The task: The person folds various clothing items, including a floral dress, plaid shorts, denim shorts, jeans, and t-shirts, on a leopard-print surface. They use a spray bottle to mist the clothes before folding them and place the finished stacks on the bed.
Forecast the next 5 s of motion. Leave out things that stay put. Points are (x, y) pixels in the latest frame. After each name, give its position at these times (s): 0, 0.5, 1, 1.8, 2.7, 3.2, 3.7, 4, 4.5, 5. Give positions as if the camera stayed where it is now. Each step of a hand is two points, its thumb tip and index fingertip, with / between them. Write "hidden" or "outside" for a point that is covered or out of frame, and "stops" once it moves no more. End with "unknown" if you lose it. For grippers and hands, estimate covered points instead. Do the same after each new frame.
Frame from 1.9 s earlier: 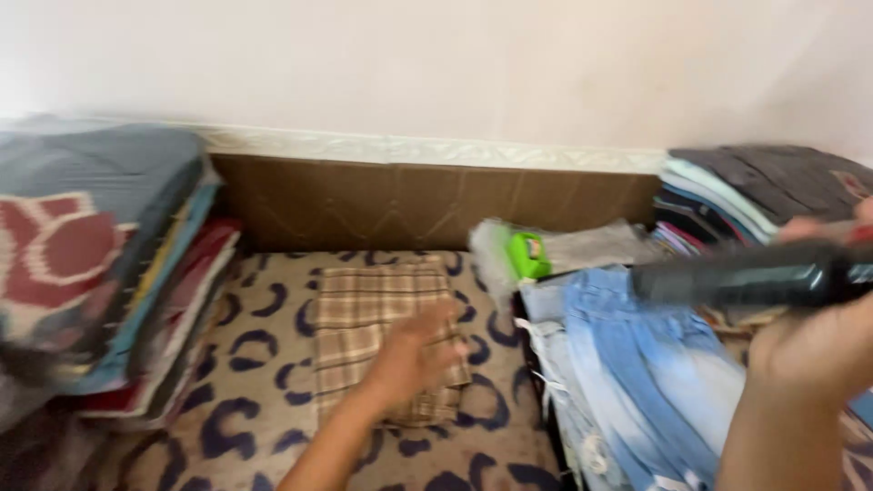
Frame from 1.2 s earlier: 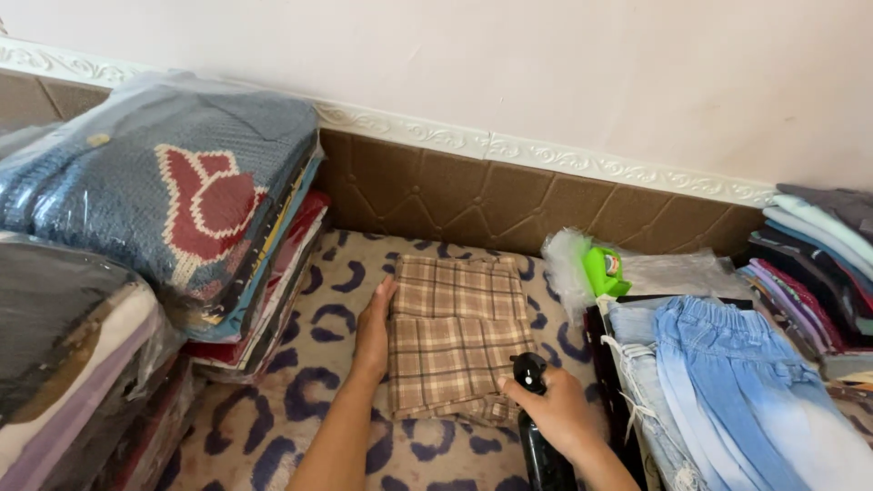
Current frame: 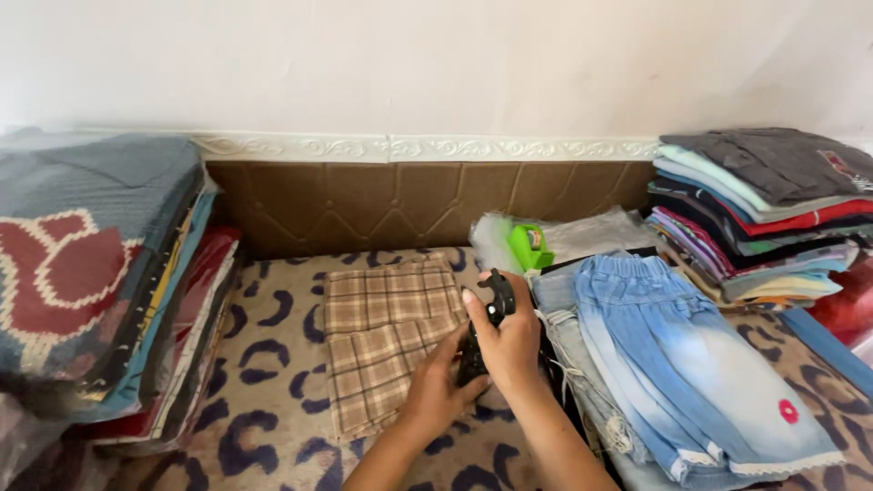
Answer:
black spray bottle: (483, 336) (466, 288) (247, 305) (502, 261) (504, 273) stops
blue denim shorts with lace trim: (682, 361) (682, 361) (682, 361) (682, 361) (682, 361) (666, 357) (725, 356) (812, 337) (540, 286) (400, 337)
left hand: (484, 386)/(469, 324) (478, 337)/(448, 283) (278, 329)/(228, 313) (508, 297)/(488, 256) (592, 310)/(574, 308) (604, 281)/(571, 270) (644, 258)/(645, 237) (668, 293)/(635, 245) (489, 305)/(476, 253) (363, 332)/(353, 318)
right hand: (470, 299)/(484, 281) (491, 323)/(533, 282) (470, 348)/(498, 317) (473, 360)/(483, 336) (646, 293)/(648, 297) (614, 281)/(622, 287) (694, 287)/(697, 265) (814, 263)/(796, 249) (599, 180)/(580, 176) (430, 291)/(428, 279)

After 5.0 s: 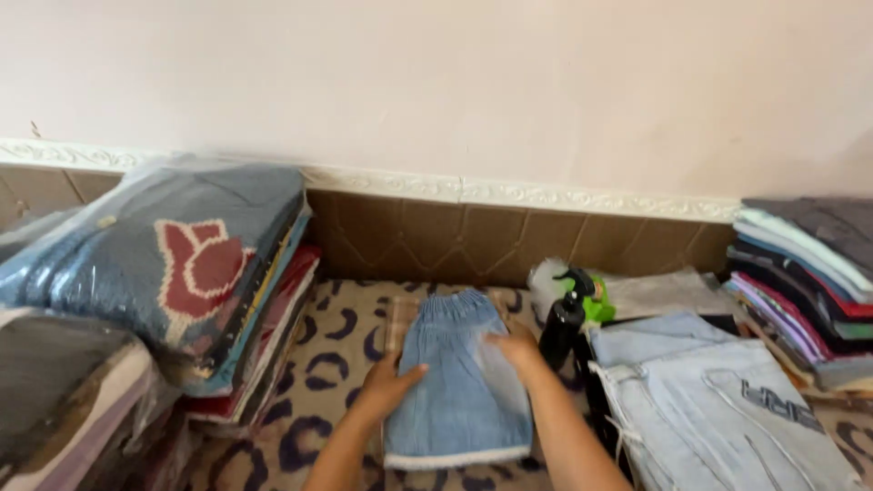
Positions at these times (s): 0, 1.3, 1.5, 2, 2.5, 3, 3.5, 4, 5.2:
black spray bottle: (563, 325) (563, 325) (563, 325) (563, 325) (559, 326) (540, 416) (539, 401) (549, 340) (557, 337)
folded light blue jeans with pocket logo: (716, 416) (716, 416) (716, 416) (716, 416) (716, 416) (716, 416) (716, 416) (716, 416) (753, 471)
left hand: (422, 372)/(412, 357) (399, 380)/(400, 345) (434, 353)/(419, 317) (434, 362)/(416, 328) (398, 350)/(383, 326) (382, 347)/(381, 333) (379, 345)/(383, 334) (385, 344)/(386, 333) (670, 399)/(619, 369)
right hand: (488, 340)/(487, 328) (511, 366)/(503, 334) (464, 354)/(474, 314) (461, 360)/(462, 341) (537, 326)/(564, 287) (494, 386)/(493, 363) (521, 354)/(542, 337) (544, 316)/(579, 296) (683, 385)/(679, 366)

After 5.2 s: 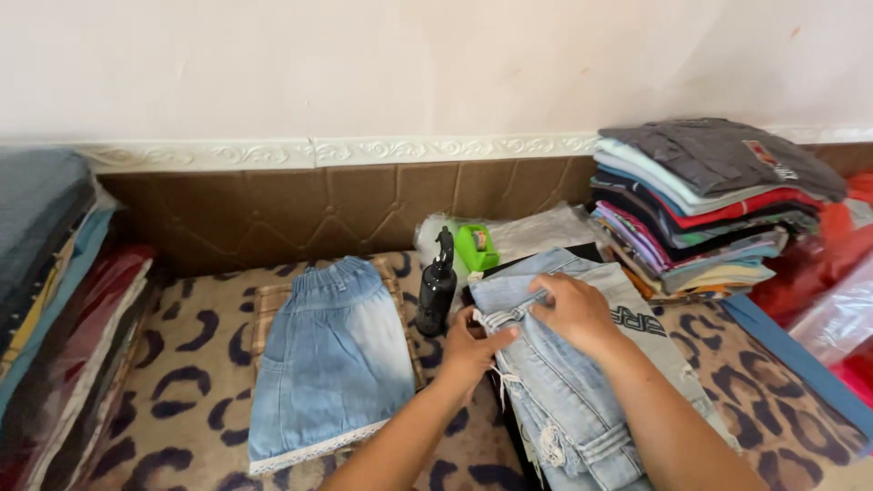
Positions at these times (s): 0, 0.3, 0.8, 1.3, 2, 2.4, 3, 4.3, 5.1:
black spray bottle: (436, 291) (436, 291) (436, 291) (436, 291) (436, 291) (436, 291) (436, 291) (421, 284) (414, 371)
folded light blue jeans with pocket logo: (587, 375) (582, 374) (647, 383) (736, 259) (280, 287) (307, 343) (306, 344) (313, 352) (313, 352)
left hand: (523, 329)/(485, 311) (534, 325)/(512, 316) (600, 278)/(603, 276) (559, 313)/(533, 277) (227, 346)/(212, 316) (270, 366)/(230, 345) (262, 368)/(223, 344) (230, 329)/(224, 316) (178, 337)/(214, 314)
right hand: (535, 313)/(532, 297) (540, 305)/(535, 279) (590, 353)/(616, 243) (762, 240)/(771, 176) (357, 239)/(375, 209) (365, 314)/(382, 272) (373, 325)/(386, 291) (403, 282)/(429, 256) (374, 333)/(403, 296)

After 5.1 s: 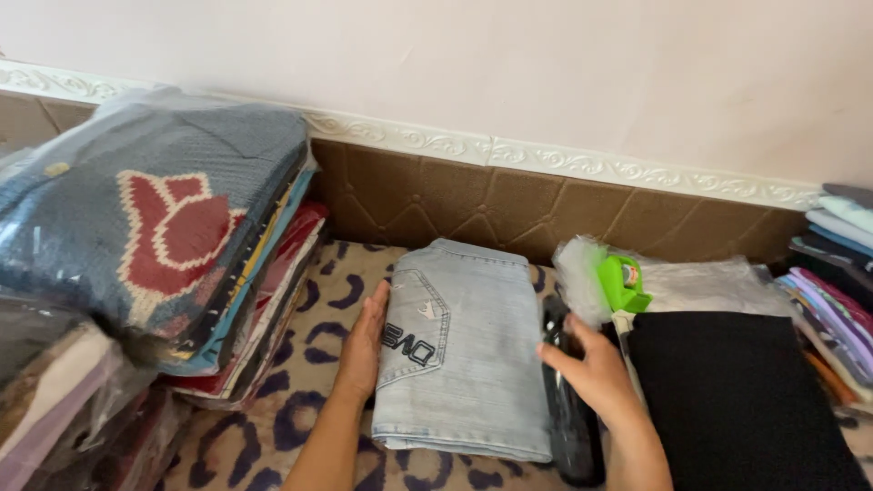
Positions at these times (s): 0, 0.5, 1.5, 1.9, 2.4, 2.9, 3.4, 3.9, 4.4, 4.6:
black spray bottle: (569, 402) (598, 325) stops
folded black garment: (743, 405) (743, 405) (743, 405) (851, 460) outside outside (848, 480) (789, 437) (807, 438) (826, 441)
left hand: (367, 302)/(390, 285) (396, 307)/(409, 290) (647, 380)/(628, 367) (670, 370)/(644, 337) (693, 387)/(724, 378) (745, 426)/(801, 423) outside/(809, 446) outside (702, 342)/(639, 325) (680, 335)/(633, 319)
right hand: (542, 352)/(571, 320) (584, 313)/(649, 287) (764, 357)/(787, 350) (763, 354)/(788, 345) (782, 362)/(795, 342) (785, 351)/(766, 338) outside (759, 356)/(767, 353) (749, 345)/(770, 340) (742, 338)/(764, 337)

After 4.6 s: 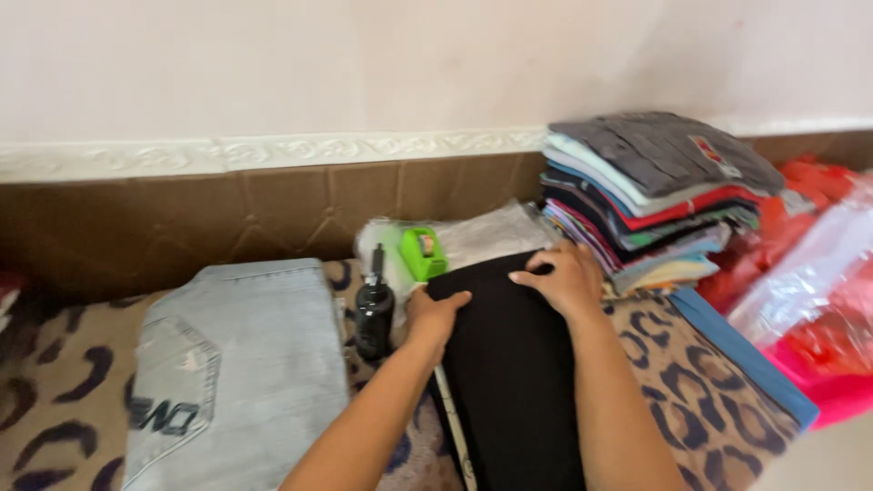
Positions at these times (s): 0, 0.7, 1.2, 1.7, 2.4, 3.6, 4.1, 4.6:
folded black garment: (516, 375) (551, 393) (669, 295) (544, 369) (439, 353) (213, 396) (223, 379) (194, 399)
left hand: (470, 293)/(436, 290) (517, 242)/(526, 263) (515, 339)/(521, 277) (489, 410)/(488, 391) (372, 472)/(360, 357) (163, 330)/(130, 312) (184, 339)/(172, 280) (154, 402)/(137, 356)
right hand: (514, 280)/(531, 274) (507, 310)/(532, 274) (782, 235)/(815, 162) (601, 293)/(581, 290) (564, 207)/(563, 149) (313, 342)/(332, 309) (340, 357)/(326, 317) (314, 372)/(317, 320)

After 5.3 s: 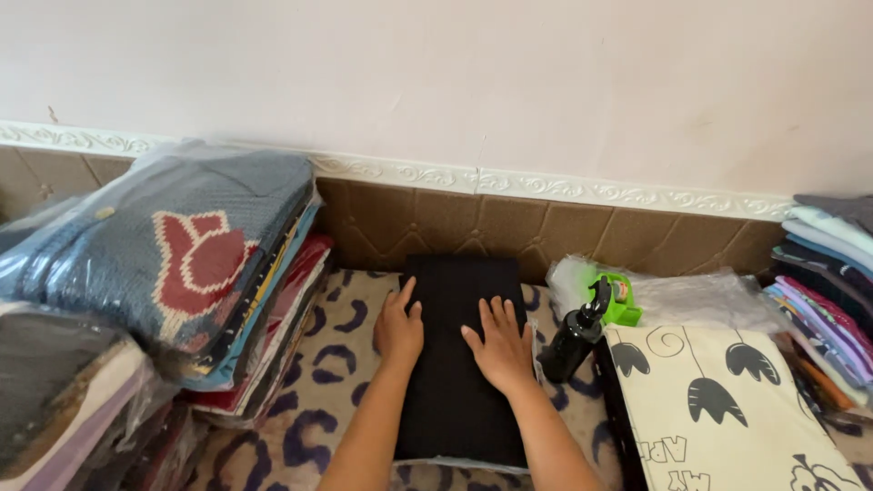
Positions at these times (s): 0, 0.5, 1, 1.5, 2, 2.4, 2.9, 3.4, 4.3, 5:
black spray bottle: (574, 338) (574, 338) (574, 338) (573, 428) (584, 368) (595, 362) stops
left hand: (416, 308)/(413, 280) (470, 363)/(435, 328) (437, 334)/(411, 313) (362, 333)/(379, 317) (378, 332)/(385, 320) (405, 317)/(386, 317) (430, 319)/(403, 275) (481, 363)/(455, 332) (457, 457)/(474, 377) (479, 309)/(449, 279)
right hand: (465, 326)/(484, 302) (475, 352)/(493, 323) (567, 322)/(637, 291) (533, 384)/(527, 375) (574, 334)/(596, 333) (601, 327)/(670, 304) (492, 374)/(510, 339) (475, 391)/(486, 354) (483, 452)/(483, 376) (474, 349)/(484, 316)

